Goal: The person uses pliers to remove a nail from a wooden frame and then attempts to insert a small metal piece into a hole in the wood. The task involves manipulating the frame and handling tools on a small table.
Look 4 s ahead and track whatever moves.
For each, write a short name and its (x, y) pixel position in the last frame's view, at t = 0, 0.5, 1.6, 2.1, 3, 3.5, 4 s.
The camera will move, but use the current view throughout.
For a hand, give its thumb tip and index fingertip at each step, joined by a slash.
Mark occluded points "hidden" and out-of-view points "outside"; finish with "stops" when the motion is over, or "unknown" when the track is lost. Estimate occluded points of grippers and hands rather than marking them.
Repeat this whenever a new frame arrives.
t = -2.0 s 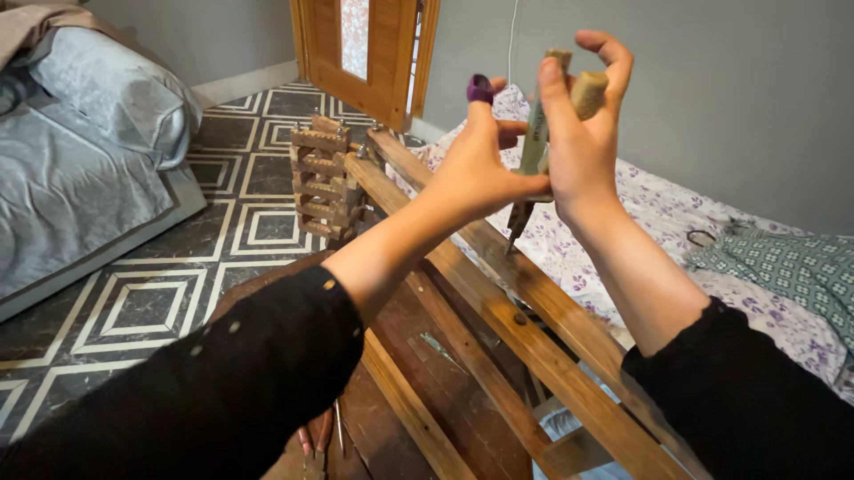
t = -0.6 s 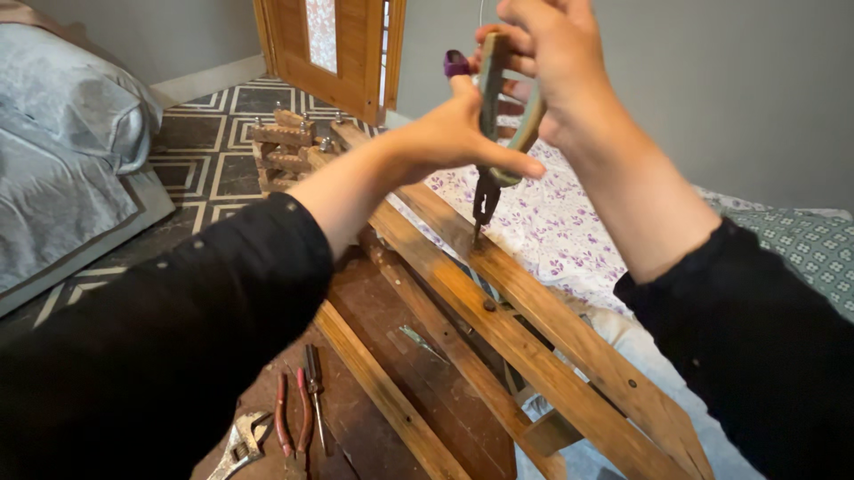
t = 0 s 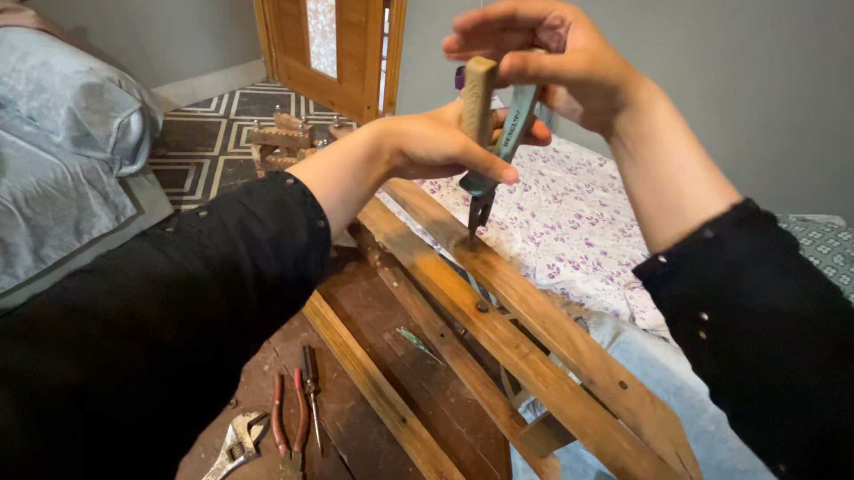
left hand: (508, 181)/(543, 124) (497, 170)/(542, 136) (524, 133)/(454, 32) (482, 129)/(508, 89) (514, 148)/(477, 67) (473, 165)/(531, 114) (517, 157)/(460, 72)
right hand: (506, 76)/(470, 26) (491, 71)/(441, 24) (470, 0)/(499, 3) (543, 12)/(464, 31) (449, 18)/(461, 23) (509, 61)/(454, 25) (466, 26)/(469, 27)

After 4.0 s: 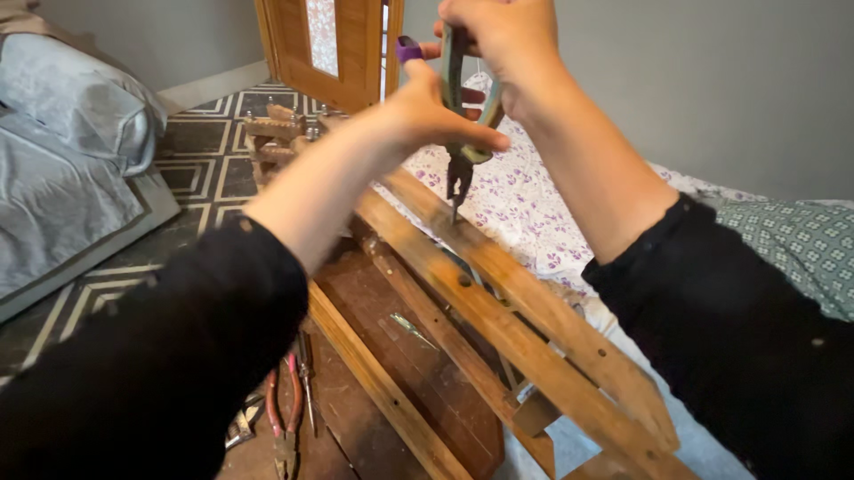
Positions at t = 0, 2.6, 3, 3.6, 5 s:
green and tan handled pliers: (467, 123) outside (376, 479) outside (337, 479)
right hand: (447, 10)/(451, 11) (416, 413)/(414, 429) (418, 441)/(424, 453) outside/(406, 477) outside

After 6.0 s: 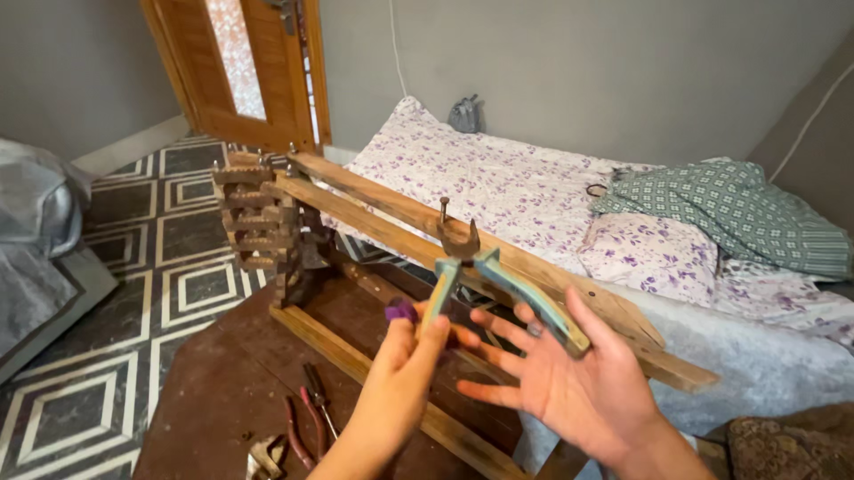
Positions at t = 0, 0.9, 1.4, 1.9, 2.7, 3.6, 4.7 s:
green and tan handled pliers: (478, 280) (459, 237) (449, 236) (430, 234) (380, 205) (413, 148) (445, 150)
left hand: (436, 324)/(451, 316) (436, 252)/(438, 270) (460, 272)/(412, 261) (459, 286)/(382, 244) (328, 239)/(345, 175) (338, 116)/(400, 74) (429, 96)/(474, 104)
right hand: (572, 292)/(518, 312) (506, 235)/(483, 254) (494, 237)/(462, 242) (461, 253)/(429, 243) (512, 251)/(485, 235) (603, 254)/(578, 240) (477, 141)/(427, 85)

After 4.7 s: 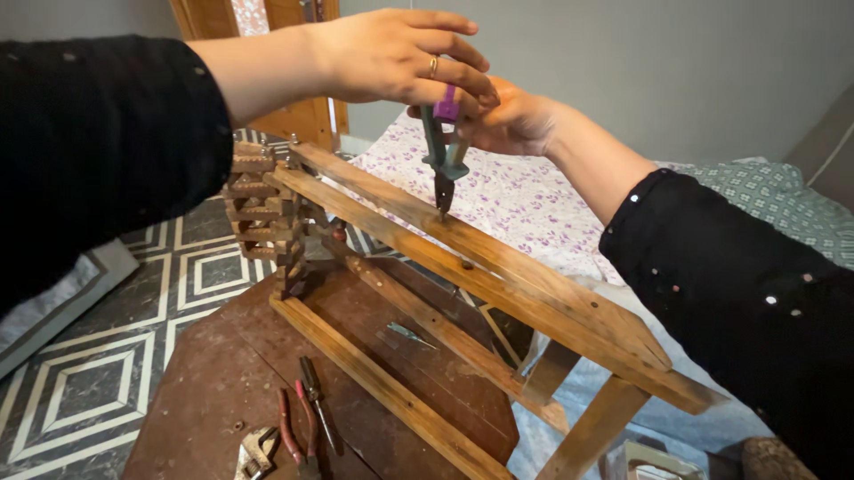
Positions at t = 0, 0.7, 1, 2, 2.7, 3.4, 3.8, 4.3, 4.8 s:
green and tan handled pliers: (444, 149) (450, 146) (450, 148) (452, 137) (453, 148) (457, 136) (491, 130) (619, 205) (505, 320)
left hand: (428, 92)/(475, 101) (499, 92)/(437, 32) (501, 80)/(448, 30) (467, 102)/(443, 44) (481, 111)/(463, 52) (479, 121)/(459, 53) (432, 214)/(394, 137) (367, 291)/(374, 281) (317, 309)/(362, 323)
right hand: (478, 140)/(426, 81) (420, 124)/(491, 85) (429, 126)/(457, 78) (445, 117)/(466, 77) (448, 138)/(433, 114) (452, 100)/(454, 118) (535, 72)/(524, 53) (702, 150)/(650, 139) (552, 256)/(493, 227)

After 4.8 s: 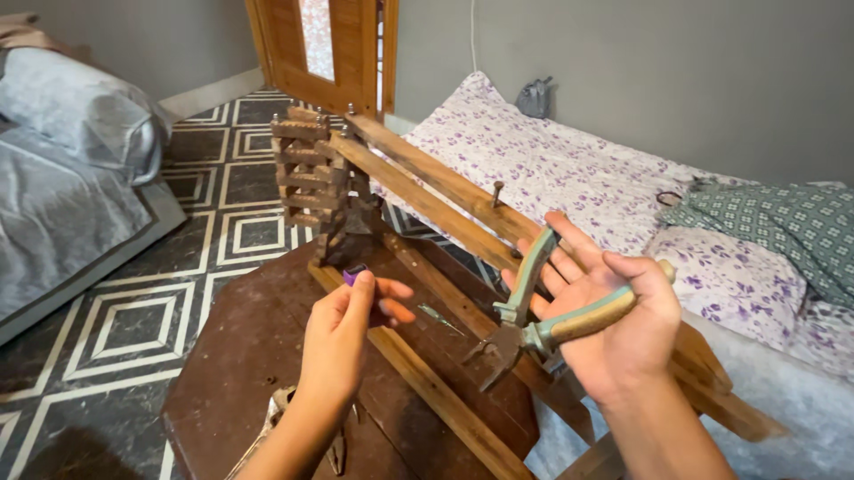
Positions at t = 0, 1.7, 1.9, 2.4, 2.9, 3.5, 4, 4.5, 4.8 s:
green and tan handled pliers: (550, 312) outside outside outside (565, 446) (605, 385) (622, 379) (617, 370) (659, 295)
right hand: (612, 252)/(548, 217) (491, 457)/(454, 372) outside/(479, 415) outside/(541, 392) (664, 380)/(600, 327) (695, 321)/(623, 285) (709, 311)/(642, 275) (707, 301)/(637, 263) (808, 213)/(700, 182)

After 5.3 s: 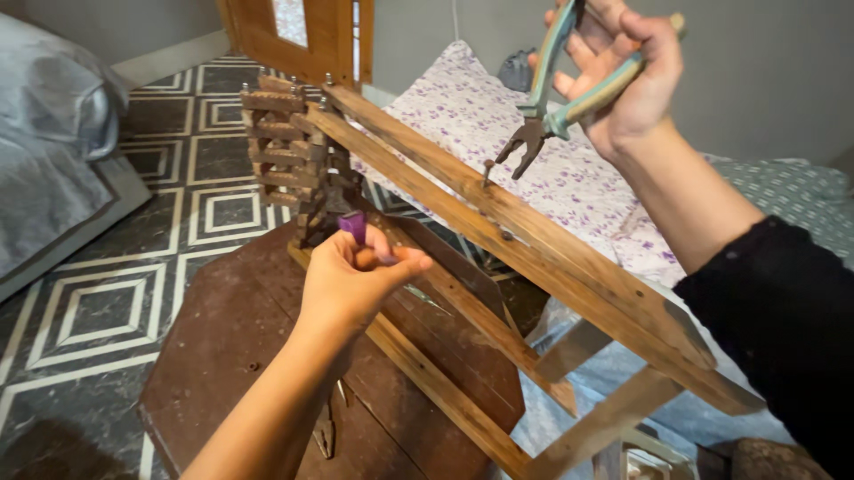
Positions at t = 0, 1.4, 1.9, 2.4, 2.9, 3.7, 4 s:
green and tan handled pliers: (567, 96) (524, 102) (515, 102) (515, 102) (515, 104) (515, 107) (511, 123)
left hand: (417, 259)/(394, 254) (332, 229)/(365, 240) (334, 233)/(367, 244) (337, 238)/(367, 247) (322, 237)/(358, 247) (312, 243)/(347, 253) (306, 243)/(342, 252)
right hand: (642, 17)/outside (553, 39)/(534, 20) (545, 41)/(525, 26) (528, 35)/(519, 28) unknown

